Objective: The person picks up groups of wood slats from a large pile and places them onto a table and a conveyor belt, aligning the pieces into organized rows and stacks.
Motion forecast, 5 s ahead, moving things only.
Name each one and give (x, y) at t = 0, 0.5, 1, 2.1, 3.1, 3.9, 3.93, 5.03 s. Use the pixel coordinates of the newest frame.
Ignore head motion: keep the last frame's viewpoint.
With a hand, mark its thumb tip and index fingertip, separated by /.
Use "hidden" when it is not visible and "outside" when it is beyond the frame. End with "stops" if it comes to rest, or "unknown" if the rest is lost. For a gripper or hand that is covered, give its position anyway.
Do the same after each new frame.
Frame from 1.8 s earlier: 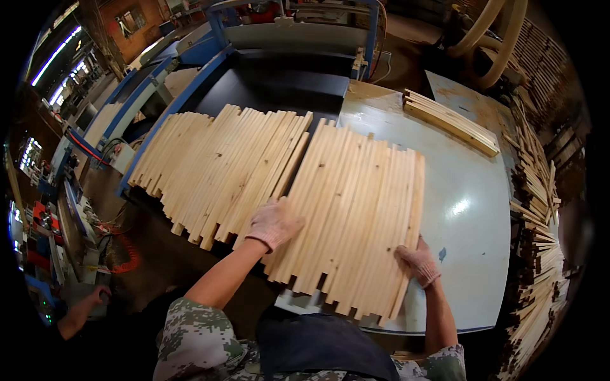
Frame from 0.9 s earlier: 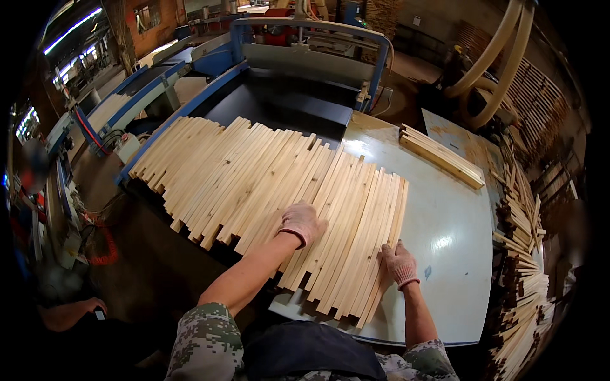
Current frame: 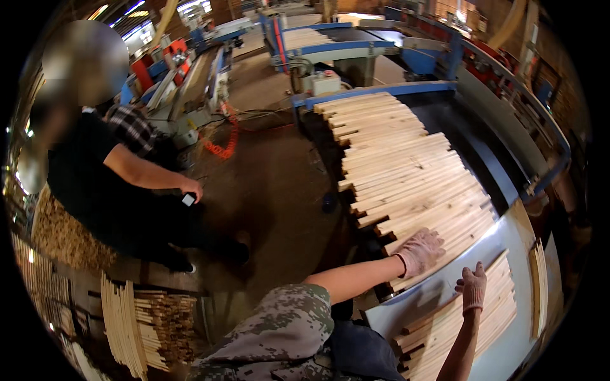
left hand: (434, 262)/(442, 250) (436, 265)/(442, 252) (440, 262)/(437, 256) (427, 261)/(434, 246) (435, 263)/(444, 246) (436, 261)/(439, 248) (436, 261)/(439, 249) (386, 173)/(385, 158)
right hand: (467, 268)/(477, 260) (457, 253)/(459, 258) (449, 258)/(447, 261) (462, 283)/(478, 272) (445, 252)/(459, 236) (446, 249)/(459, 236) (446, 249)/(459, 236) (454, 251)/(466, 243)

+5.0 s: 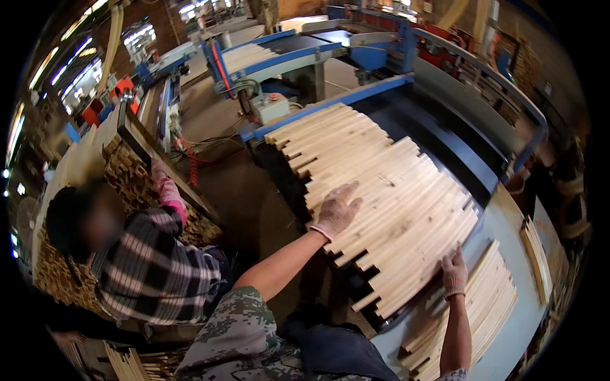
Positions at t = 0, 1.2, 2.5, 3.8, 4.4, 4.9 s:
left hand: (363, 201)/(358, 184) (276, 114)/(268, 98) (345, 188)/(349, 169) (355, 218)/(352, 196) stops
right hand: (446, 259)/(458, 247) (459, 267)/(472, 265) (460, 261)/(475, 262) (474, 241)/(485, 234) (479, 236)/(474, 229) (494, 256)/(488, 255)

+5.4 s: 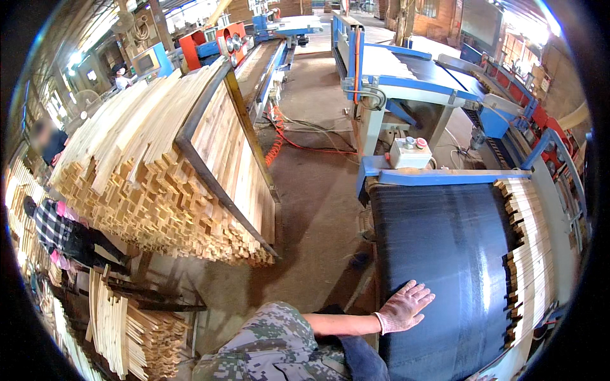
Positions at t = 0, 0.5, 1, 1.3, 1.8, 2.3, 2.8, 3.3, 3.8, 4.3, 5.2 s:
right hand: (490, 376)/(492, 366) (484, 379)/(486, 371) (480, 374)/(487, 374) (465, 380)/(472, 378) (477, 338)/(484, 328) (453, 309)/(455, 298) (444, 305)/(446, 295) (440, 307)/(441, 299) (438, 309)/(439, 302) (446, 309)/(448, 303) outside

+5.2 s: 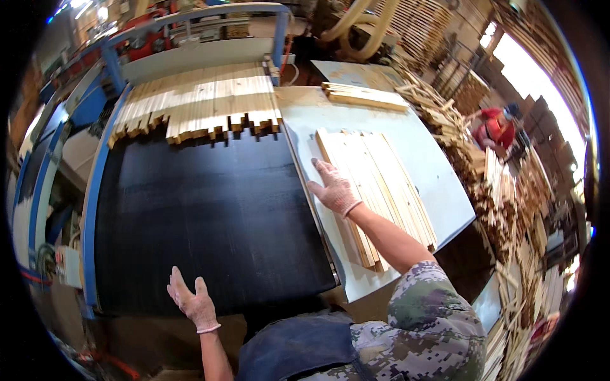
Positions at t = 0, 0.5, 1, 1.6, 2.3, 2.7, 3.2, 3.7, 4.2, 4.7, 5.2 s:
small panel of pale wood slats: (376, 195) (360, 198) (359, 195) (354, 184) (354, 184) (354, 184) hidden hidden hidden hidden hidden
left hand: (199, 281)/(177, 268) (298, 247)/(286, 224) (337, 218)/(321, 199) (333, 208)/(319, 189) (428, 260)/(426, 249) (470, 275)/(464, 272) (481, 261)/(478, 261) (480, 248)/(475, 249) (486, 231)/(480, 231) (505, 207)/(497, 199) (504, 205)/(500, 196)
right hand: (312, 181)/(321, 158) (407, 197)/(411, 191) (396, 193)/(394, 191) (417, 233)/(418, 227) (347, 355)/(343, 355) (398, 338)/(390, 342) (403, 335)/(401, 335) (448, 290)/(442, 293) (463, 265)/(461, 266) (487, 243)/(482, 245) (495, 234)/(490, 236)

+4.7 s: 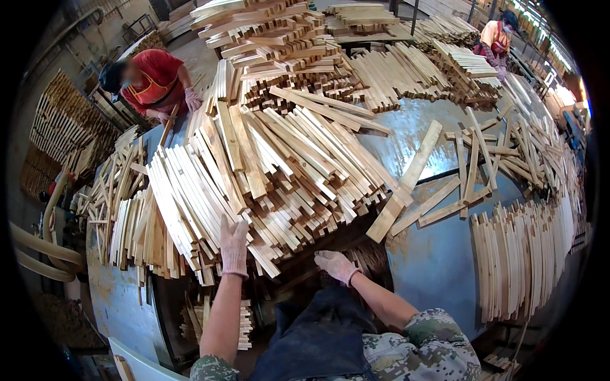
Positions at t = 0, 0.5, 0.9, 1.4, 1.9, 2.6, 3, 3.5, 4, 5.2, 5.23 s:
small bundle of tan wood slats: (238, 148) (238, 148) (238, 148) (240, 145) (239, 146) (239, 157) (240, 155) (247, 175) (242, 174) (322, 233) (338, 239)
left hand: (246, 222)/(229, 218) (246, 204)/(226, 196) (235, 203)/(225, 195) (247, 171)/(232, 162) (238, 156)/(225, 148) (253, 182)/(221, 161) (246, 182)/(218, 165) (245, 215)/(240, 206) (252, 213)/(254, 207) (327, 300)/(329, 287) (333, 308)/(334, 293)
right hand: (316, 259)/(315, 257) (302, 248)/(304, 247) (292, 224)/(291, 213) (283, 221)/(284, 216) (298, 235)/(297, 231) (271, 191)/(277, 181) (260, 196)/(261, 172) (275, 221)/(277, 190) (269, 217)/(272, 189) (321, 307)/(337, 291) (329, 310)/(347, 291)

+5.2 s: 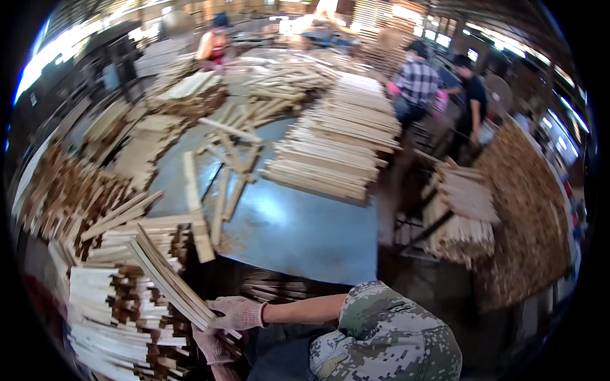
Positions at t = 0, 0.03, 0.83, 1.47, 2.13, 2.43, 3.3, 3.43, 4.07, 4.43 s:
small bundle of tan wood slats: (173, 284) (188, 279) (399, 228) (468, 236) (472, 238) (472, 239) (474, 240) (474, 240) (478, 237) (480, 231)
left hand: (214, 316)/(208, 308) (226, 317)/(217, 309) (398, 282)/(387, 277) (426, 272)/(415, 271) (423, 278)/(418, 280) (427, 283)/(420, 284) (449, 225)/(445, 231) (448, 226)/(444, 231) (456, 217)/(450, 219) (477, 243)/(477, 225)
right hand: (214, 323)/(215, 306) (220, 320)/(221, 299) (396, 267)/(403, 252) (478, 254)/(480, 238) (482, 248)/(477, 235) (481, 250)/(476, 235) (482, 251)/(478, 241) (482, 250)/(478, 240) (482, 244)/(479, 234) (485, 234)/(482, 227)

